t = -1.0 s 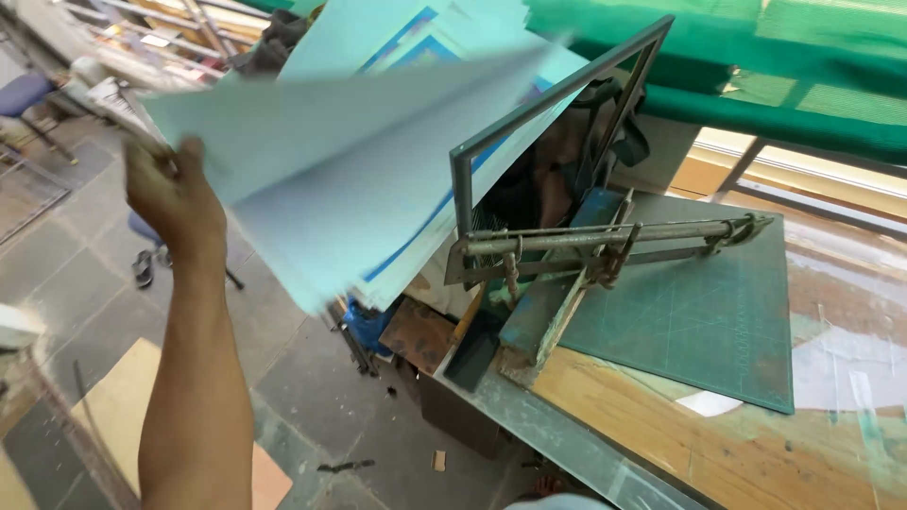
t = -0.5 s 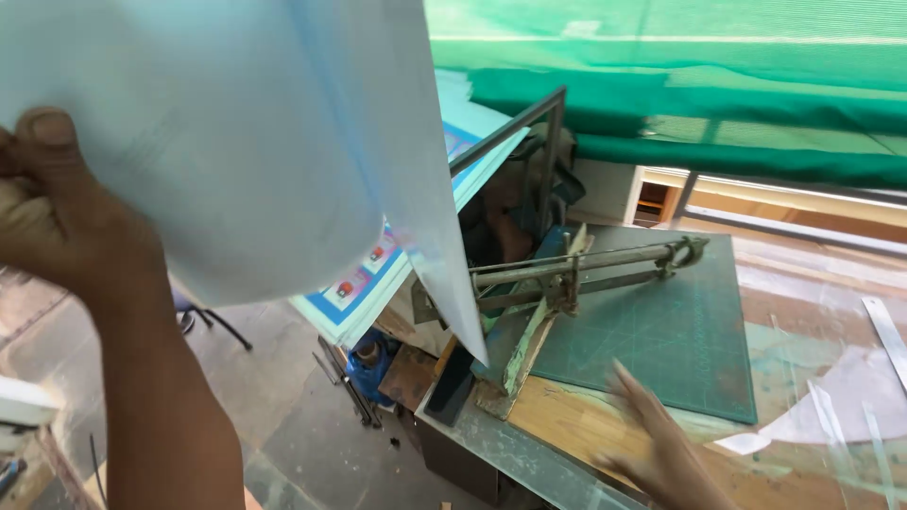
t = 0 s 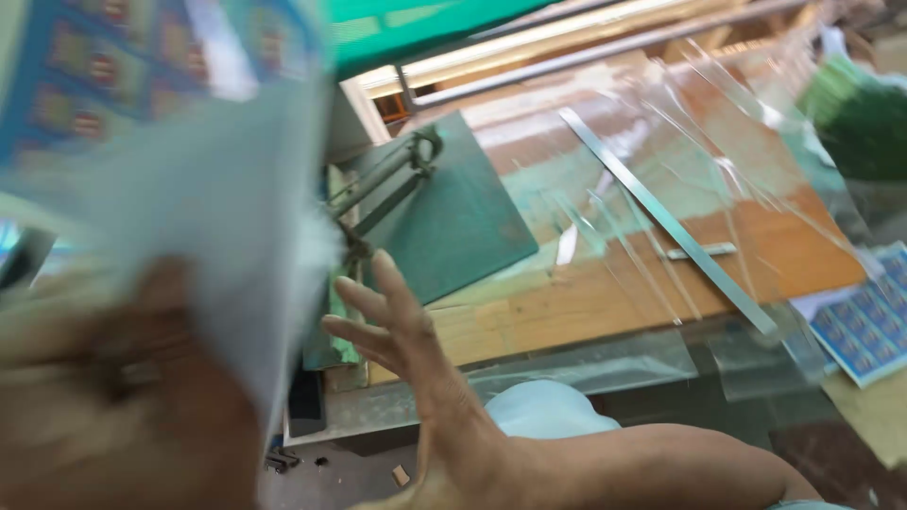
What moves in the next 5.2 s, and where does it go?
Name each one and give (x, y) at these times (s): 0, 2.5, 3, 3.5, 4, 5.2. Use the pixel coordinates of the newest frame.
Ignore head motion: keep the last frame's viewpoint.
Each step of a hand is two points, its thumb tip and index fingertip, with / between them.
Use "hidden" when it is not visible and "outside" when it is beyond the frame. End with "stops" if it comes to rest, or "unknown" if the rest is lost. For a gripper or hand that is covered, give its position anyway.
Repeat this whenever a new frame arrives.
large white paper sheet: hidden hidden hidden outside outside (832, 262)

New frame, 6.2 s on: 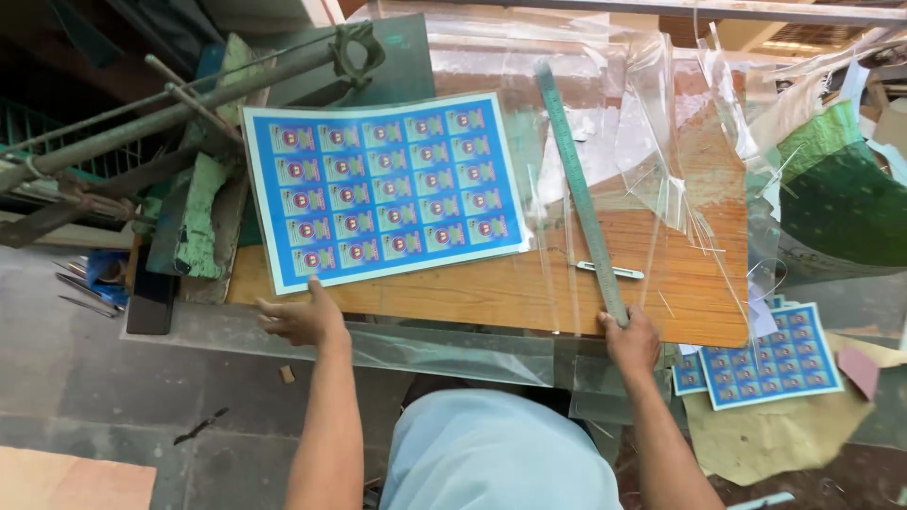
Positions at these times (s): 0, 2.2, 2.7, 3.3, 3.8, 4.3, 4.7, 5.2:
laminated blue printed card sheet: (385, 188) (424, 278) (388, 259) stops
long steel ruler: (582, 198) hidden (507, 226) (506, 214) (501, 217) (502, 221) stops
left hand: (319, 282)/(265, 298) (345, 350)/(322, 324) (499, 240)/(485, 180) (511, 249)/(499, 171) (512, 252)/(496, 171) (513, 254)/(498, 173) stops
right hand: (604, 317)/(624, 315) (526, 329)/(540, 310) (521, 337)/(537, 306) (531, 337)/(551, 306) (531, 343)/(547, 312) stops

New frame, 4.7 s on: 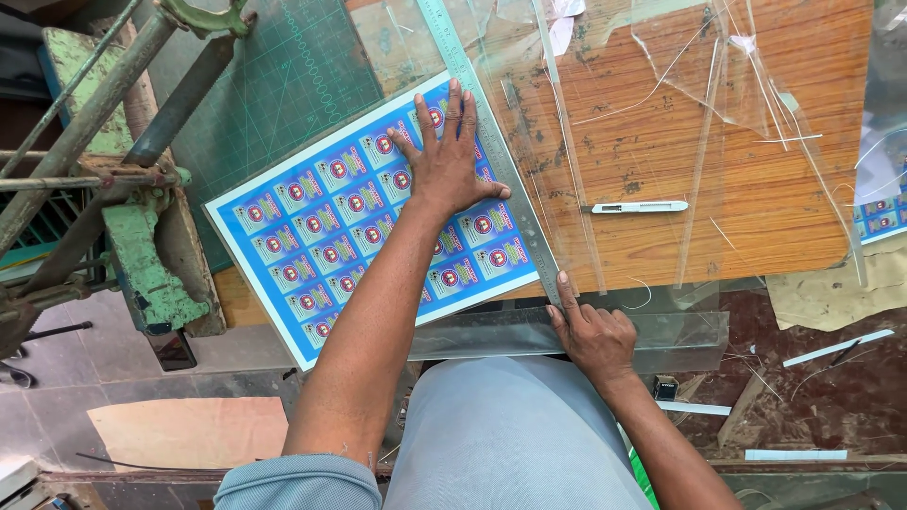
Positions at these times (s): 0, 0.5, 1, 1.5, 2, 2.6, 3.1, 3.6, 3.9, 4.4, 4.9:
white utility knife: (639, 207) (639, 207) (639, 207) (618, 212) (511, 105) hidden hidden hidden hidden (617, 305) (638, 266)
left hand: (510, 202)/(468, 94) (510, 199)/(472, 100) (511, 208)/(466, 98) (508, 211)/(460, 98) (508, 209)/(463, 95) (502, 205)/(464, 94) (504, 206)/(464, 96) (508, 206)/(464, 94) (508, 211)/(464, 97) (507, 212)/(463, 100) (506, 226)/(452, 121)
right hand: (551, 309)/(563, 273) (551, 309)/(562, 274) (551, 305)/(560, 269) (626, 222)/(630, 206) (510, 128)/(501, 87) (468, 91)/(466, 54) (474, 104)/(473, 70) (518, 215)/(516, 179) (556, 305)/(550, 268) (610, 323)/(618, 292) (561, 274)/(587, 250)

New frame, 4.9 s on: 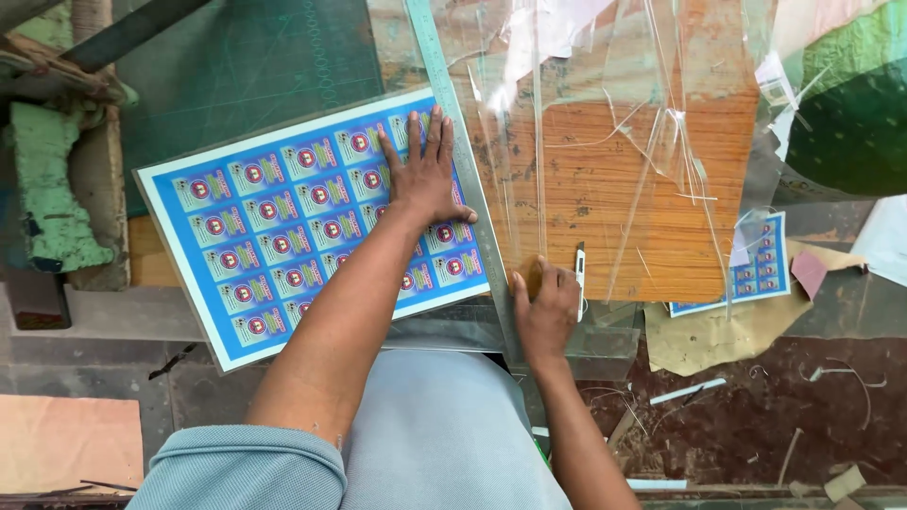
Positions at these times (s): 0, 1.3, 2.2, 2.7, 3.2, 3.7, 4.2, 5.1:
laminated blue printed card sheet: (320, 227) (306, 242) (277, 209) (394, 181) stops
long steel ruler: (466, 177) (466, 177) (509, 208) (547, 143) (490, 139) (479, 154) (475, 149) (477, 157)
white utility knife: (580, 280) (530, 291) (548, 354) (568, 307) (530, 287) (527, 320) (525, 326) (523, 330)
left hand: (474, 225)/(445, 118) (357, 242)/(306, 197) (70, 232)/(57, 219) (309, 35)/(302, 8) (442, 87)/(421, 22) (484, 148)/(462, 48) stops
right hand: (517, 278)/(543, 259) (526, 300)/(539, 282) (526, 347)/(538, 335) (560, 306)/(571, 292) (523, 284)/(531, 268) (515, 323)/(532, 295) (523, 334)/(536, 301) (523, 337)/(533, 301)

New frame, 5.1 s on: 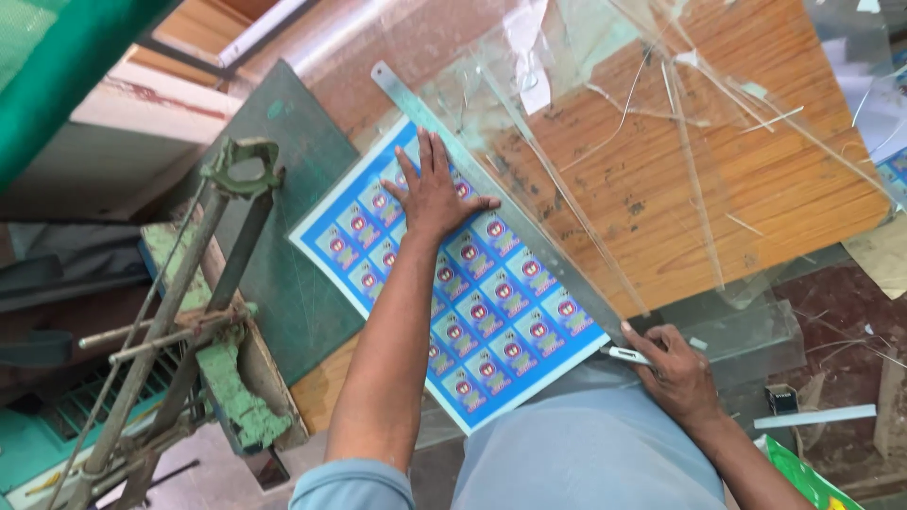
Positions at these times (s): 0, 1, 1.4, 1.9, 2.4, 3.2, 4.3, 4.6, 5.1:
long steel ruler: (503, 208) (500, 201) (500, 201) (500, 202) (499, 200) (498, 199) (516, 190) stops
white utility knife: (629, 356) (629, 354) (630, 354) (628, 354) (629, 355) (626, 352) (422, 99) (414, 97) hidden
left hand: (501, 204)/(432, 131) (502, 204)/(431, 131) (502, 203)/(429, 130) (503, 204)/(429, 132) (503, 204)/(433, 133) (508, 212)/(435, 140) (485, 197)/(410, 114) stops
right hand: (635, 361)/(623, 322) (630, 360)/(622, 322) (628, 360)/(621, 323) (627, 361)/(620, 324) (626, 360)/(620, 324) (627, 359)/(615, 322) (421, 105)/(410, 80) (416, 105)/(408, 84) (425, 113)/(417, 95)

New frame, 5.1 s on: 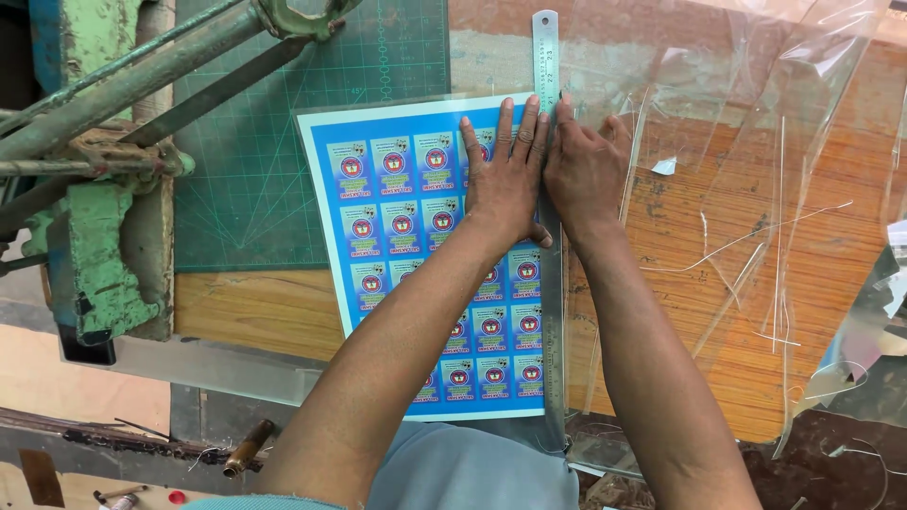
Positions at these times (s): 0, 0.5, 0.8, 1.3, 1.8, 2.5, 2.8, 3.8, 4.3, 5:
laminated blue printed card sheet: (439, 262) (439, 262) (439, 262) (439, 262) (439, 262) (442, 257) (449, 255) (24, 318) outside outside
long steel ruler: (551, 238) (551, 238) (551, 238) (551, 238) (551, 238) (551, 238) (554, 232) (621, 340) stops
white utility knife: hidden hidden hidden hidden hidden (599, 433) (572, 415) (530, 428) (626, 452) (544, 453)
right hand: (557, 127)/(562, 98) (558, 245)/(566, 214) (561, 320)/(566, 290) (563, 429)/(568, 401) (564, 458)/(567, 433) (590, 434)/(607, 418) (541, 405)/(569, 412) (502, 425)/(529, 396) (586, 432)/(596, 418) (502, 445)/(505, 430)

